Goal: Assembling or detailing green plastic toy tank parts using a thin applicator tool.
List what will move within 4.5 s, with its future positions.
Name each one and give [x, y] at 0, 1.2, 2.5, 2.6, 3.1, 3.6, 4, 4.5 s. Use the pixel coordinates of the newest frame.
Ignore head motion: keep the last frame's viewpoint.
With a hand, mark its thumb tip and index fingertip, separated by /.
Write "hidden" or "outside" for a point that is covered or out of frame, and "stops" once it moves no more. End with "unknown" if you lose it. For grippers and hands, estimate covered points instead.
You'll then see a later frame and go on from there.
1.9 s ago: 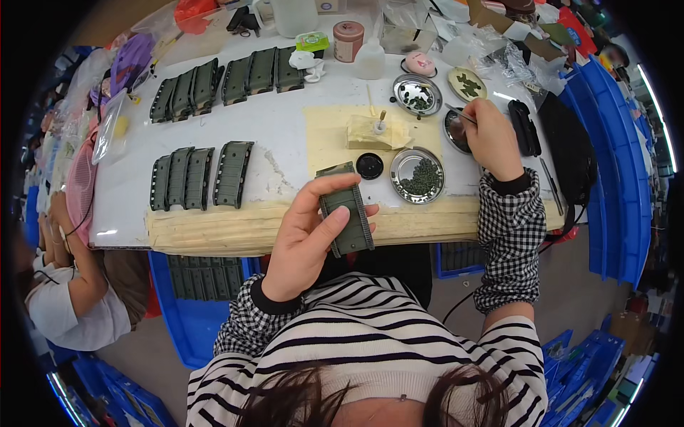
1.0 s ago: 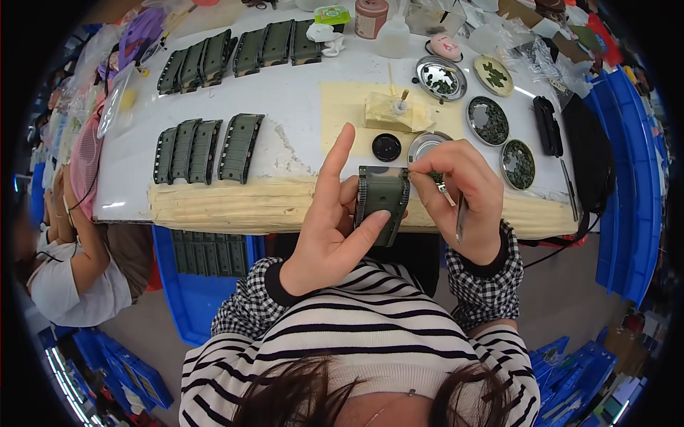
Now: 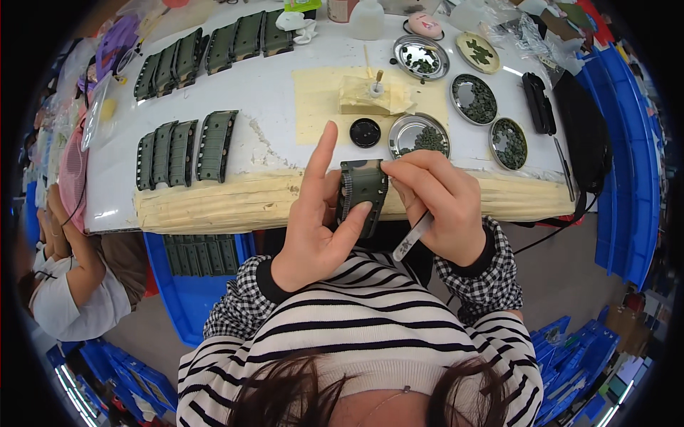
green toy tank hull: [362, 196] [349, 208] [366, 185] [360, 190] [349, 194] [342, 177] [354, 180] [351, 190]
metal tweezers: [414, 236] [519, 144] [469, 187] [449, 187] [442, 206] [427, 219] [445, 214] [396, 231]
left hand: [362, 208]/[325, 128] [345, 196]/[370, 145] [370, 174]/[390, 166] [357, 168]/[379, 163] [347, 166]/[360, 183] [358, 177]/[363, 185] [354, 189]/[336, 123] [353, 198]/[350, 129]
right hand: [404, 188]/[392, 164] [504, 144]/[508, 137] [402, 174]/[400, 157] [381, 180]/[379, 161] [379, 184]/[371, 166] [375, 183]/[379, 167] [394, 170]/[399, 153] [376, 168]/[372, 149]

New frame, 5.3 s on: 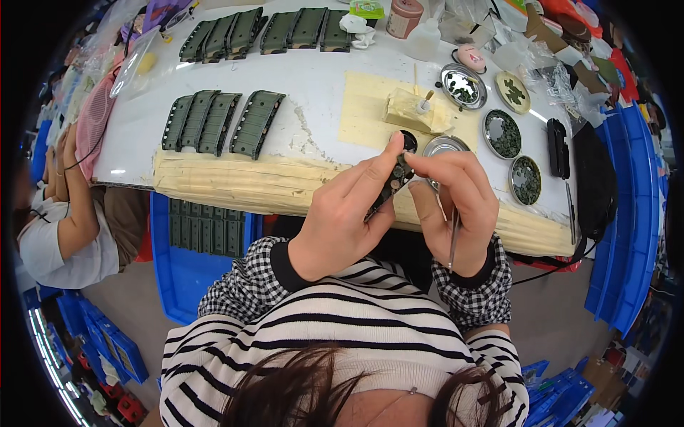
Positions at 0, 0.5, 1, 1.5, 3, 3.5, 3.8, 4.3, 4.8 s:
green toy tank hull: [391, 185] [364, 171] [368, 181] [373, 187] [377, 170] [356, 165] [349, 178] [354, 188] [355, 190]
metal tweezers: [453, 235] [479, 132] [524, 178] [504, 155] [484, 174] [447, 129] [496, 173] [461, 201] [461, 195]
thin glue applicator stick: [427, 98] [427, 98] [449, 106] [424, 125] [413, 135] [428, 103] [426, 97] stops
left hand: [381, 198]/[399, 134] [361, 152]/[376, 131] [354, 141]/[397, 137] [359, 145]/[406, 145] [371, 180]/[392, 130] [352, 146]/[367, 134] [335, 138]/[371, 137] [349, 144]/[382, 150] [353, 147]/[385, 153]
right hand: [412, 189]/[414, 159] [459, 110]/[460, 94] [471, 109]/[473, 102] [449, 114]/[436, 113] [427, 127]/[422, 123] [439, 110]/[441, 99] [520, 167]/[460, 130] [417, 201]/[419, 159] [417, 193]/[411, 159]

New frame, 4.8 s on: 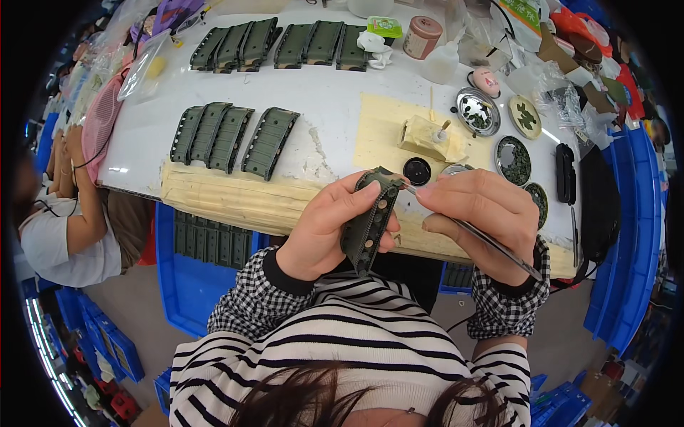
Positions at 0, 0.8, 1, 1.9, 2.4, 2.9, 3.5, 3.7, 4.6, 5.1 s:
green toy tank hull: [370, 219] [371, 223] [373, 200] [375, 208] [329, 169] [287, 131] [275, 144] stops
green toy tank hull: [205, 48] [205, 48] [205, 48] [205, 48] [205, 48] [205, 48] [209, 50] [182, 35] [348, 181] [365, 198]
green toy tank hull: [269, 142] [269, 142] [269, 142] [269, 142] [269, 142] [250, 112] [249, 132] stops
metal tweezers: [473, 232] [471, 242] [516, 224] [453, 242] [494, 211] [481, 222] [493, 246] [502, 230] [505, 190] [511, 191]
left hand: [370, 177]/[400, 181] [375, 180]/[402, 182] [383, 191]/[390, 166] [394, 213]/[406, 177] [344, 182]/[311, 125] [303, 136]/[281, 105] [203, 38]/[198, 42] [171, 32]/[165, 31] [355, 167]/[351, 134] [371, 184]/[382, 178]
right hand: [431, 227]/[429, 195] [428, 234]/[428, 207] [463, 237]/[475, 200] [410, 234]/[406, 205] [486, 198]/[468, 181] [466, 214]/[450, 197] [459, 238]/[463, 213] [483, 219]/[486, 196] [482, 177]/[475, 173] [486, 176]/[476, 173]

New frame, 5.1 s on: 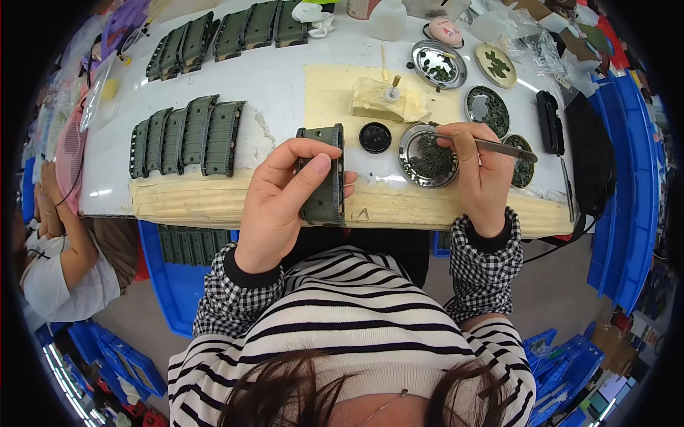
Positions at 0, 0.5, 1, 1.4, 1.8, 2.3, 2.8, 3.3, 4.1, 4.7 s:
green toy tank hull: [322, 176] [352, 179] [354, 199] [348, 199] [344, 196] [344, 196] [344, 198] [345, 197] [304, 165] [293, 166]
metal tweezers: [486, 145] [452, 187] [443, 212] [433, 215] [428, 223] [427, 226] [430, 226] [431, 224] [448, 150] [436, 148]
left hand: [320, 161]/[333, 152] [362, 161]/[372, 170] [346, 148]/[374, 173] [344, 148]/[372, 170] [344, 152]/[372, 168] [345, 152]/[372, 169] [344, 153]/[373, 171] [345, 152]/[374, 170] [306, 159]/[316, 128] [285, 151]/[296, 125]
right hand: [454, 132]/[443, 131] [394, 179]/[392, 168] [391, 219]/[385, 176] [382, 227]/[379, 179] [380, 223]/[375, 178] [382, 225]/[376, 179] [380, 225]/[375, 183] [382, 224]/[376, 181] [416, 135]/[403, 134] [403, 135]/[393, 134]

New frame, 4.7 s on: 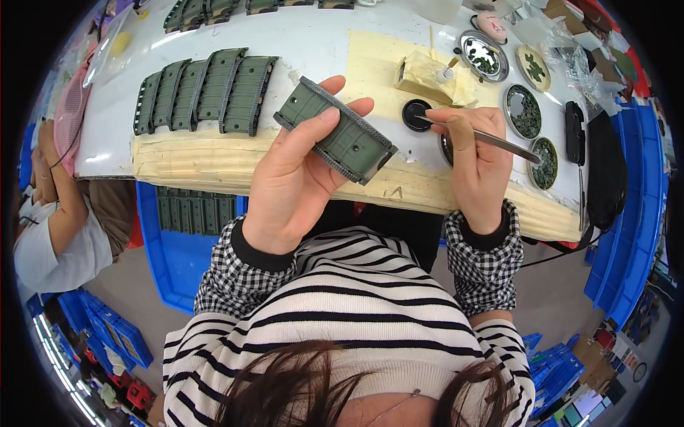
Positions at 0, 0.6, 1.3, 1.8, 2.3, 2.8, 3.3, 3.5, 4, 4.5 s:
green toy tank hull: [337, 130] [345, 133] [345, 135] [345, 136] [356, 136] [357, 137] [357, 139] stops
metal tweezers: [481, 137] [488, 183] [487, 183] [475, 204] [481, 215] [495, 211] [483, 230] [481, 234] [483, 232] [473, 234]
left hand: [328, 112]/[339, 89] [343, 117]/[355, 94] [345, 119]/[354, 98] [346, 122]/[353, 96] [355, 119]/[367, 94] [356, 124]/[367, 93] [352, 123]/[357, 91] [352, 123]/[359, 92] unknown
right hand: [451, 117]/[438, 116] [455, 171]/[428, 151] [455, 169]/[430, 155] [432, 181]/[422, 163] [446, 202]/[434, 173] [471, 194]/[442, 177] [456, 210]/[437, 181] [449, 220]/[438, 183] [450, 220]/[438, 181] [446, 211]/[431, 175]

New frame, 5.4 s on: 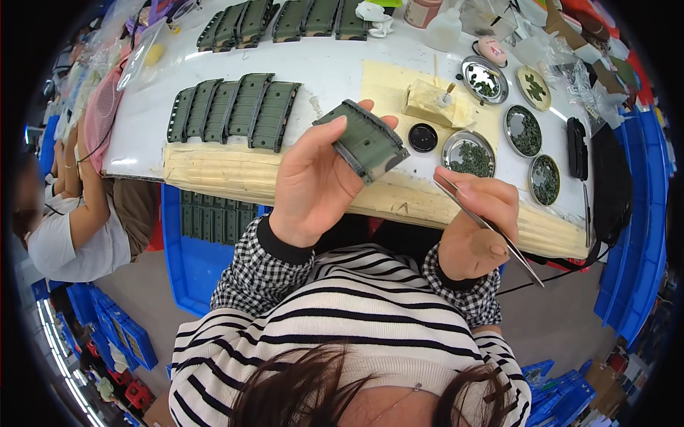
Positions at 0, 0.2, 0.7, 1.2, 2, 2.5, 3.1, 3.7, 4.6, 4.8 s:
green toy tank hull: [362, 141] [352, 119] [358, 118] [365, 147] [412, 200] [406, 193] [407, 196] [414, 203] [408, 199] [373, 160]
metal tweezers: [488, 227] [501, 229] [514, 198] [509, 166] [490, 198] [494, 268] [482, 270] [488, 232] [487, 217] [510, 179]
left hand: [333, 120]/[372, 102] [295, 100]/[366, 94] [308, 99]/[371, 98] [365, 144]/[359, 105] [404, 157]/[417, 185] [391, 148]/[396, 182] [395, 154]/[396, 191] [407, 161]/[409, 195] [400, 167]/[416, 179] [373, 162]/[368, 107]
right hand: [495, 248]/[459, 188] [512, 255]/[472, 189] [500, 178]/[479, 162] [484, 149]/[481, 149] [466, 185]/[442, 176] [473, 299]/[439, 289] [446, 302]/[442, 228] [434, 227]/[438, 193] [445, 207]/[439, 186] [475, 154]/[463, 149]

